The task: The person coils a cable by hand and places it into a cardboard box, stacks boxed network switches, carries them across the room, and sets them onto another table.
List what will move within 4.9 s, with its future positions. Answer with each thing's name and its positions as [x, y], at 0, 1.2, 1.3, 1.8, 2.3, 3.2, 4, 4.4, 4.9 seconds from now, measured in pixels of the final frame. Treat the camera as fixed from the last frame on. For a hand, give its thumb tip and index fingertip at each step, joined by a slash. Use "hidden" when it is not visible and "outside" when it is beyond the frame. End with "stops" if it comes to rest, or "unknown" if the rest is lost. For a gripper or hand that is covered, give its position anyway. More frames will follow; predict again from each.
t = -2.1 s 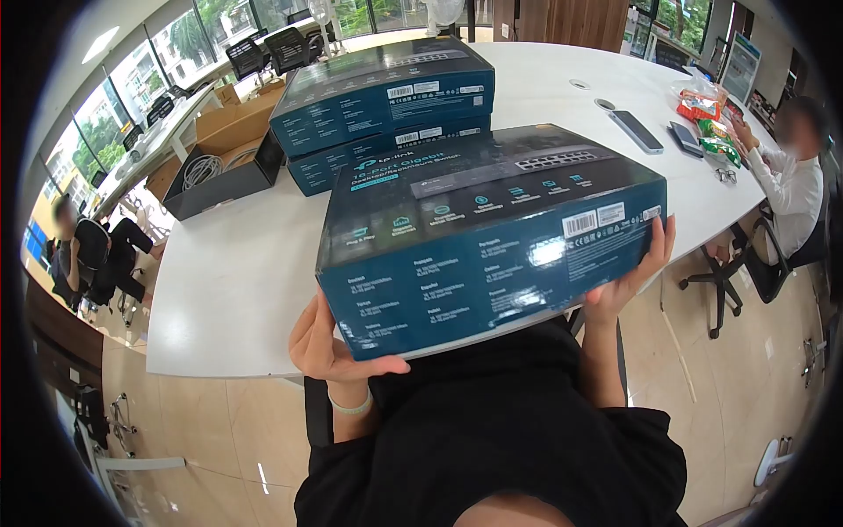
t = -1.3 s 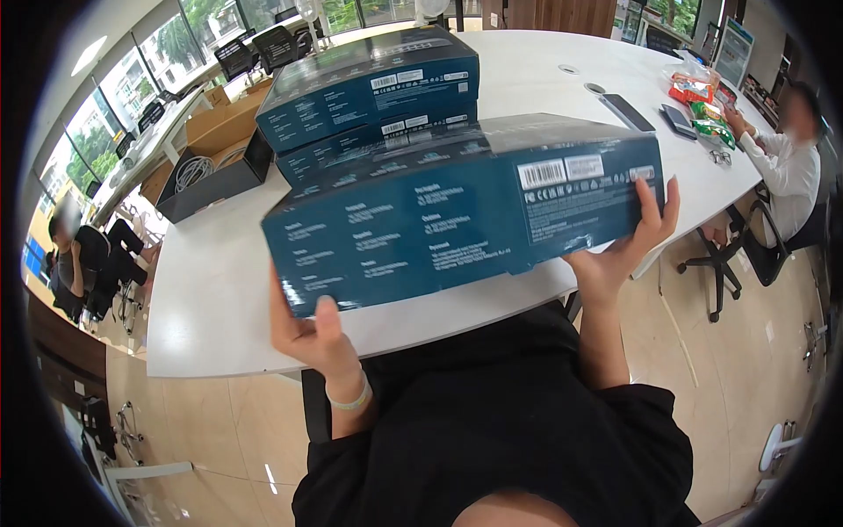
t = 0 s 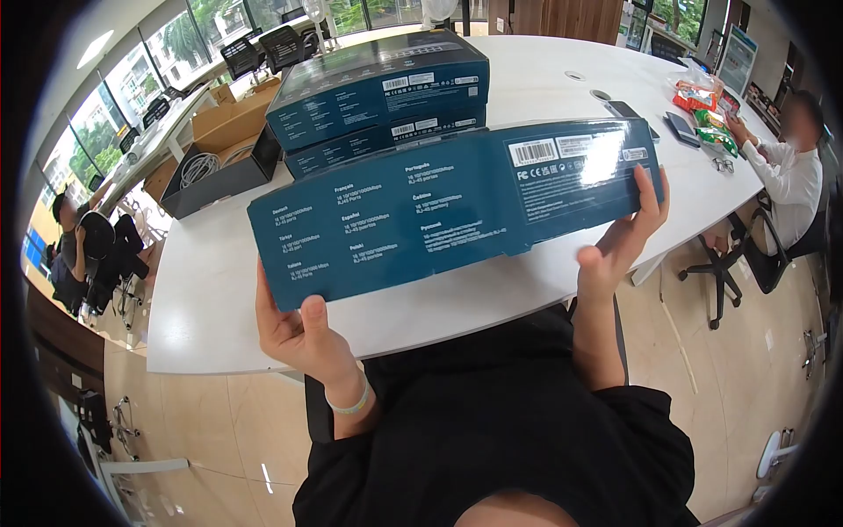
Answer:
teal TP-Link switch box: [454, 208] [359, 23] [360, 43] [364, 46] [370, 45] stops
teal TP-Link switch box with coiled cables: [221, 158] [221, 158] [221, 158] [221, 158] [221, 158] [221, 158] [191, 211] [212, 300] [237, 321]
left hand: [311, 290]/[264, 255] [247, 89]/[228, 75] [258, 99]/[241, 86] [269, 107]/[259, 97] [275, 106]/[263, 99] [260, 112]/[267, 110] [297, 227]/[273, 231] [108, 337]/[103, 305] [147, 327]/[154, 334]
right hand: [556, 237]/[654, 173] [467, 29]/outside [453, 44]/[498, 12] [456, 60]/[488, 32] [463, 57]/[491, 33] [484, 58]/[491, 39] [479, 93]/[490, 97] [480, 92]/[492, 96] [483, 97]/[507, 100]

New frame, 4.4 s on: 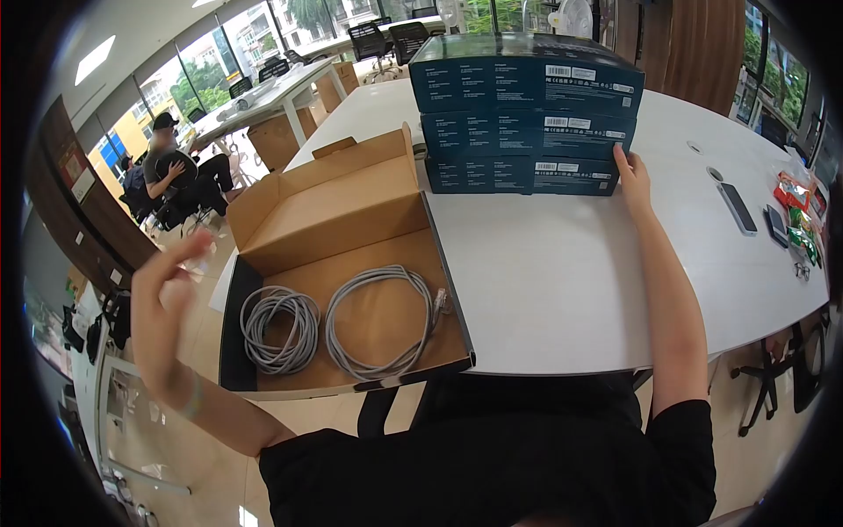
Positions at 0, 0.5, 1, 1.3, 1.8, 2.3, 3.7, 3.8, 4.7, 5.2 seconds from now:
teal TP-Link switch box with coiled cables: [345, 283] [330, 296] [324, 296] [309, 298] [323, 290] [510, 234] [552, 206] [541, 198] [584, 257] [631, 281]
left hand: [201, 281]/[199, 242] [227, 269]/[230, 277] [196, 285]/[208, 287] [187, 354]/[210, 322] [211, 394]/[224, 322] [267, 341]/[336, 248] [364, 201]/[369, 169] [338, 206]/[386, 180] [447, 364]/[384, 271] [428, 336]/[400, 272]
right hand: [617, 147]/[624, 152] [618, 153]/[636, 161] [434, 153]/[426, 183] [378, 192]/[392, 162] [413, 150]/[420, 117] [611, 157]/[605, 106] [667, 123]/[650, 109] [663, 130]/[646, 118] [640, 366]/[662, 268] [671, 345]/[684, 272]

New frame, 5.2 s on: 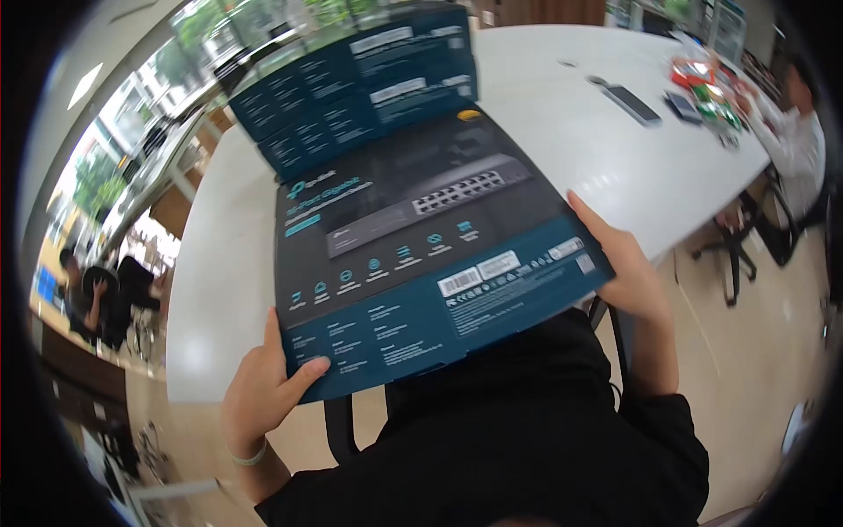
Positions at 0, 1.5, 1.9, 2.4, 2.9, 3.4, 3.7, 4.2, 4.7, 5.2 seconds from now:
teal TP-Link switch box with coiled cables: [428, 257] [417, 264] [420, 260] [423, 258] [426, 265] [455, 268] [475, 268] [483, 265] [491, 261] [493, 249]
left hand: [320, 361]/[280, 309] [313, 383]/[271, 292] [311, 369]/[290, 305] [315, 402]/[288, 304] [328, 435]/[287, 310] [392, 384]/[282, 302] [387, 367]/[305, 288] [347, 398]/[306, 274] [361, 381]/[292, 290] [325, 350]/[271, 276]
right hand: [594, 272]/[575, 193] [565, 294]/[567, 200] [559, 299]/[564, 195] [566, 296]/[567, 197] [583, 278]/[579, 195] [660, 232]/[637, 185] [692, 226]/[666, 182] [652, 304]/[696, 214] [586, 263]/[692, 206] [591, 235]/[667, 159]

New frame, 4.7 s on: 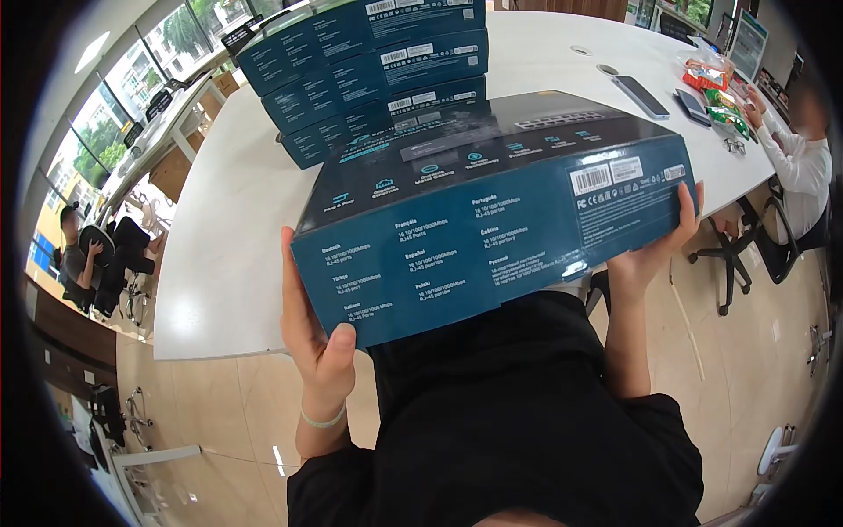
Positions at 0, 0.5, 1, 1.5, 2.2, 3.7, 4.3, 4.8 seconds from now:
teal TP-Link switch box with coiled cables: [487, 211] [490, 195] [475, 180] [463, 173] [408, 199] outside outside outside
left hand: [345, 324]/[284, 232] [309, 284]/[265, 211] [346, 278]/[251, 214] [356, 252]/[255, 218] [299, 355]/[119, 295] [224, 27]/[242, 27] [219, 39]/[243, 34] [187, 33]/[231, 25]
right hand: [583, 232]/[692, 187] [590, 201]/[670, 135] [565, 190]/[640, 124] [564, 193]/[641, 120] [656, 172]/[698, 110] outside outside outside

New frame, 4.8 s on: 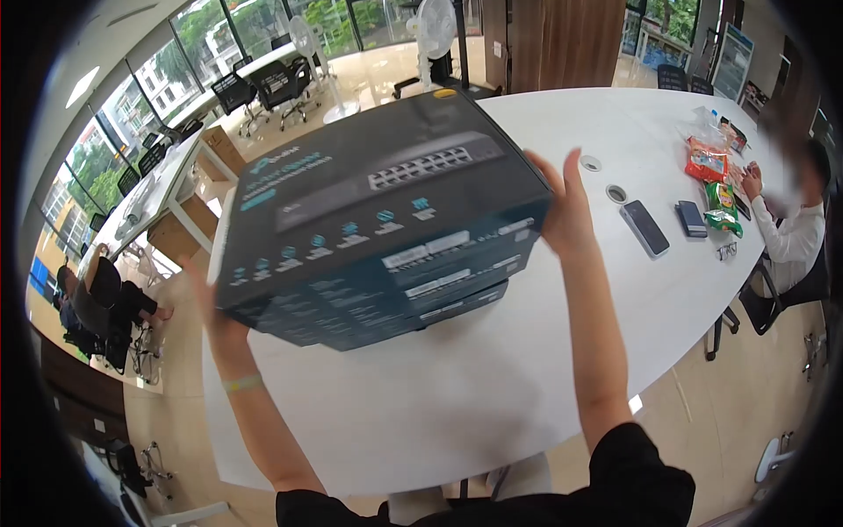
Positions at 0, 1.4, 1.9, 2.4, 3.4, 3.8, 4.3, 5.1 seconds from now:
teal TP-Link switch box with coiled cables: [382, 211] hidden hidden hidden hidden hidden hidden outside
left hand: [188, 255]/[235, 232] [782, 436]/[775, 436] [790, 422]/[775, 439] unknown

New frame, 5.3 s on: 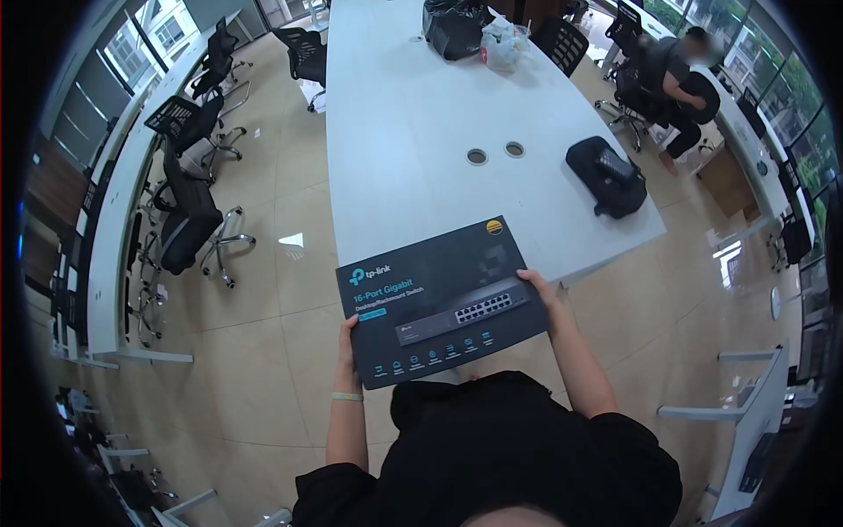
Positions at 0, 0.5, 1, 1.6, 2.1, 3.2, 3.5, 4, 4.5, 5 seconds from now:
teal TP-Link switch box: hidden [450, 351] [448, 346] [449, 330] [449, 330] [449, 330] [449, 330] hidden hidden hidden
left hand: [352, 313]/[374, 308] [355, 302]/[377, 296] [350, 301]/[370, 290] [466, 476]/[440, 472] [519, 466]/[505, 461] [658, 446]/[652, 438] [672, 452]/[663, 446] [710, 501]/[706, 498] [727, 493]/[725, 490] [716, 511]/[714, 509]
right hand: [517, 270]/[503, 273] [522, 274]/[503, 275] [544, 272]/[517, 272] [537, 491]/[527, 479] outside [672, 484]/[676, 476] [674, 494]/[678, 488] outside [703, 519]/[699, 518] unknown

